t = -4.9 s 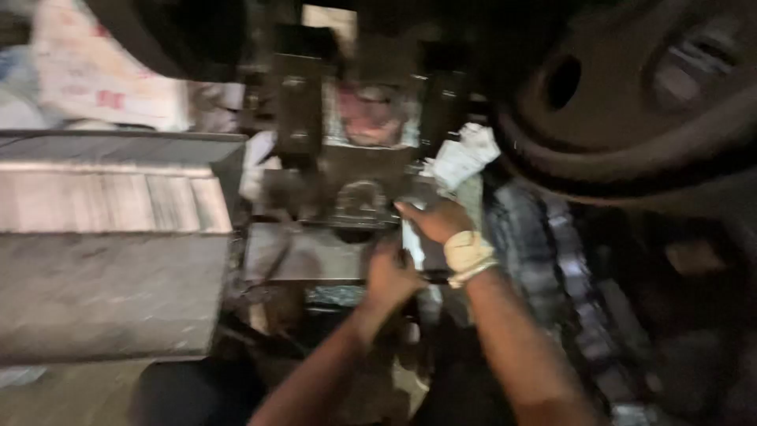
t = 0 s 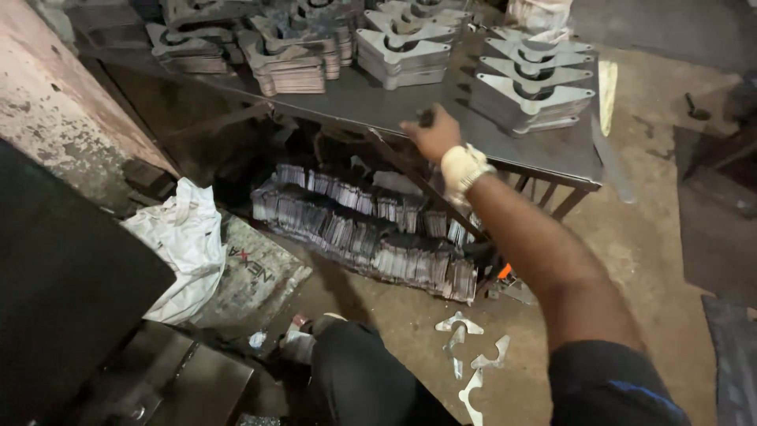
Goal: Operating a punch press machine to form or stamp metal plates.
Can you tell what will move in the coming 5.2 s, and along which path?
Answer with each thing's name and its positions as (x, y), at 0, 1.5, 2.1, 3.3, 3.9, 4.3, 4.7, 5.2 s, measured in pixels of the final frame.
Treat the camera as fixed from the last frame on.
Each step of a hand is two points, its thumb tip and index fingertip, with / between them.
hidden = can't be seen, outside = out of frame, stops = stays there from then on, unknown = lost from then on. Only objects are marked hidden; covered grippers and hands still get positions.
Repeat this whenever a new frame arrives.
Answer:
right hand: (405, 123)/(430, 109) outside outside outside outside outside outside outside

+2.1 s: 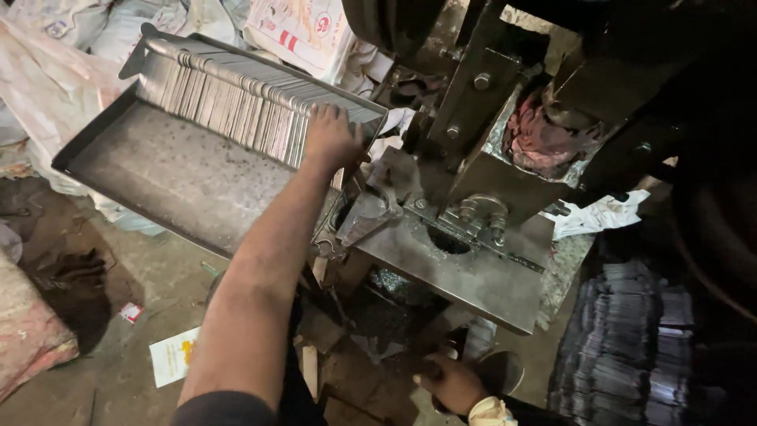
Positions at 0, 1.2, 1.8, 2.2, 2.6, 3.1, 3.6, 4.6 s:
bundle of metal blanks: (345, 136) (359, 132) (310, 199) (316, 192) (332, 183) (370, 176) (385, 183) (384, 185)
left hand: (360, 126)/(342, 108) (375, 140)/(348, 132) (319, 214)/(299, 187) (325, 206)/(303, 180) (342, 210)/(320, 165) (377, 196)/(369, 159) (389, 221)/(406, 163) (386, 220)/(379, 210)

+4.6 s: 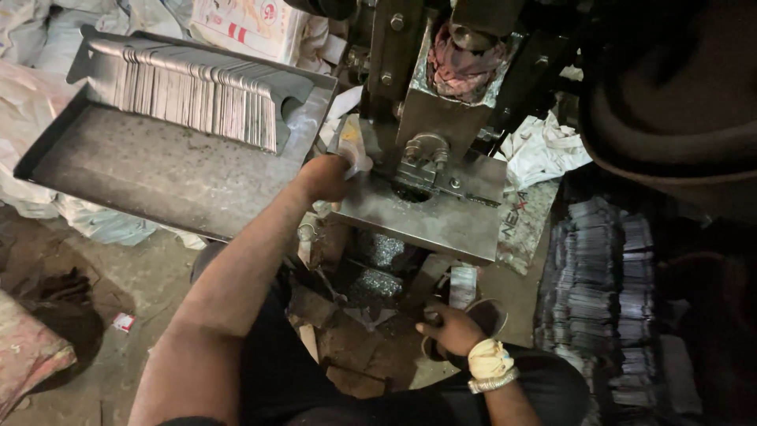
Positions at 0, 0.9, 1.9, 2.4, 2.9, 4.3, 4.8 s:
bundle of metal blanks: hidden (290, 116) (294, 111) (285, 129) (257, 186) (356, 147) (353, 138)
left hand: (354, 186)/(346, 179) (294, 105)/(283, 99) (296, 108)/(279, 85) (295, 128)/(282, 105) (260, 197)/(266, 167) (369, 174)/(377, 119) (356, 169)/(355, 147)

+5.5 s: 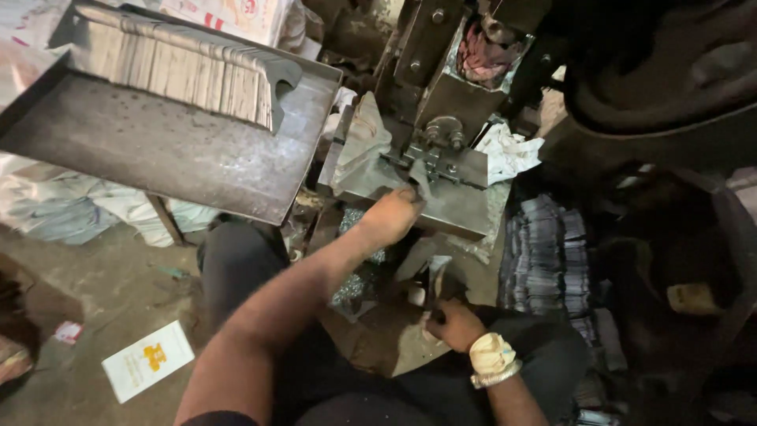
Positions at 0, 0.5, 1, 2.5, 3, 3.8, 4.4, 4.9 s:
notched metal plate: (419, 183) (420, 184) (422, 187) (413, 212) (409, 219) (470, 197) stops
notched metal plate: hidden hidden hidden hidden hidden (422, 201) (415, 208) (410, 214)
left hand: (412, 218)/(421, 206) (411, 225)/(422, 209) (414, 225)/(421, 212) (365, 162)/(368, 145) (385, 232)/(397, 217) (408, 231)/(416, 212) (405, 231)/(410, 210) (360, 170)/(364, 151)
right hand: (425, 326)/(433, 310) (411, 305)/(411, 285) (436, 198)/(438, 188) (426, 198)/(418, 207) (425, 212)/(420, 219) (474, 189)/(480, 189) (421, 230)/(417, 210) (423, 194)/(414, 201)

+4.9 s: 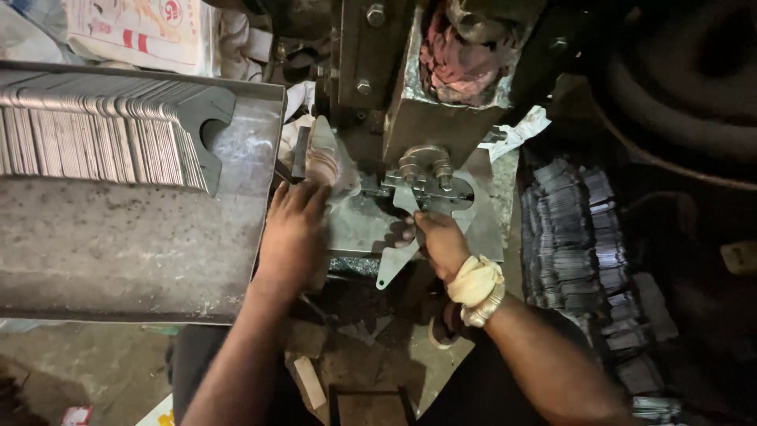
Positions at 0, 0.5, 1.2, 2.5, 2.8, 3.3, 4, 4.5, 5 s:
notched metal plate: (406, 237) (408, 235) (487, 215) (481, 193) (481, 193) (481, 193) hidden hidden hidden
notched metal plate: hidden hidden (420, 225) (409, 234) (408, 230) (405, 230) (479, 190) (483, 200) (483, 200)
notched metal plate: hidden hidden hidden hidden hidden hidden (421, 216) (419, 229) (413, 249)
left hand: (326, 211)/(325, 185) (332, 228)/(341, 197) (404, 273)/(418, 246) (324, 212)/(320, 182) (328, 205)/(327, 177) (394, 277)/(401, 252) (407, 265)/(411, 243) (411, 268)/(416, 244) (345, 219)/(336, 184)
right hand: (417, 209)/(408, 220) (418, 213)/(409, 218) (502, 202)/(505, 201) (422, 216)/(411, 229) (420, 207)/(409, 217) (424, 221)/(421, 225) (494, 183)/(500, 170) (431, 262)/(419, 224) (426, 232)/(416, 239)

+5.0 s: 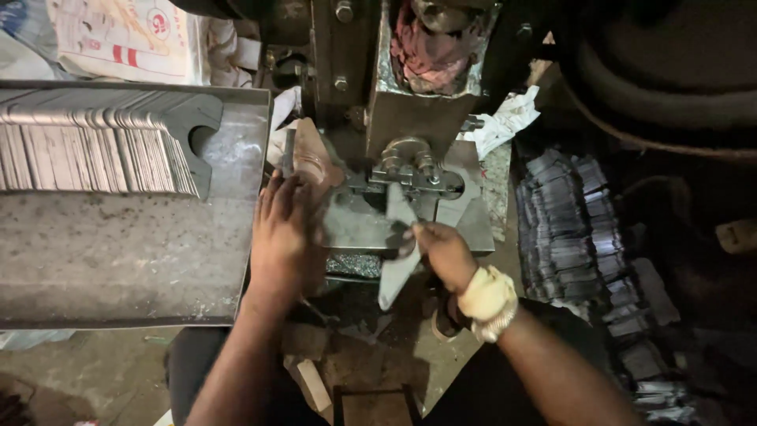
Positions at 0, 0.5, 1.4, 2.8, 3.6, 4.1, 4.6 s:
notched metal plate: (402, 246) (397, 230) (472, 205) (470, 188) (470, 188) hidden hidden
rusty notched metal plate: hidden hidden (412, 217) (395, 228) (406, 230) (476, 207) (475, 180)
rusty notched metal plate: hidden hidden hidden hidden (390, 245) (414, 220) (414, 223)
left hand: (326, 219)/(315, 185) (312, 211)/(312, 182) (403, 260)/(403, 238) (310, 207)/(304, 184) (387, 276)/(393, 244) (407, 261)/(407, 235) (406, 261)/(406, 239)
right hand: (413, 228)/(404, 236) (405, 207)/(395, 217) (490, 192)/(491, 190) (404, 204)/(395, 214) (420, 223)/(414, 226) (493, 191)/(494, 192) (469, 204)/(474, 191)

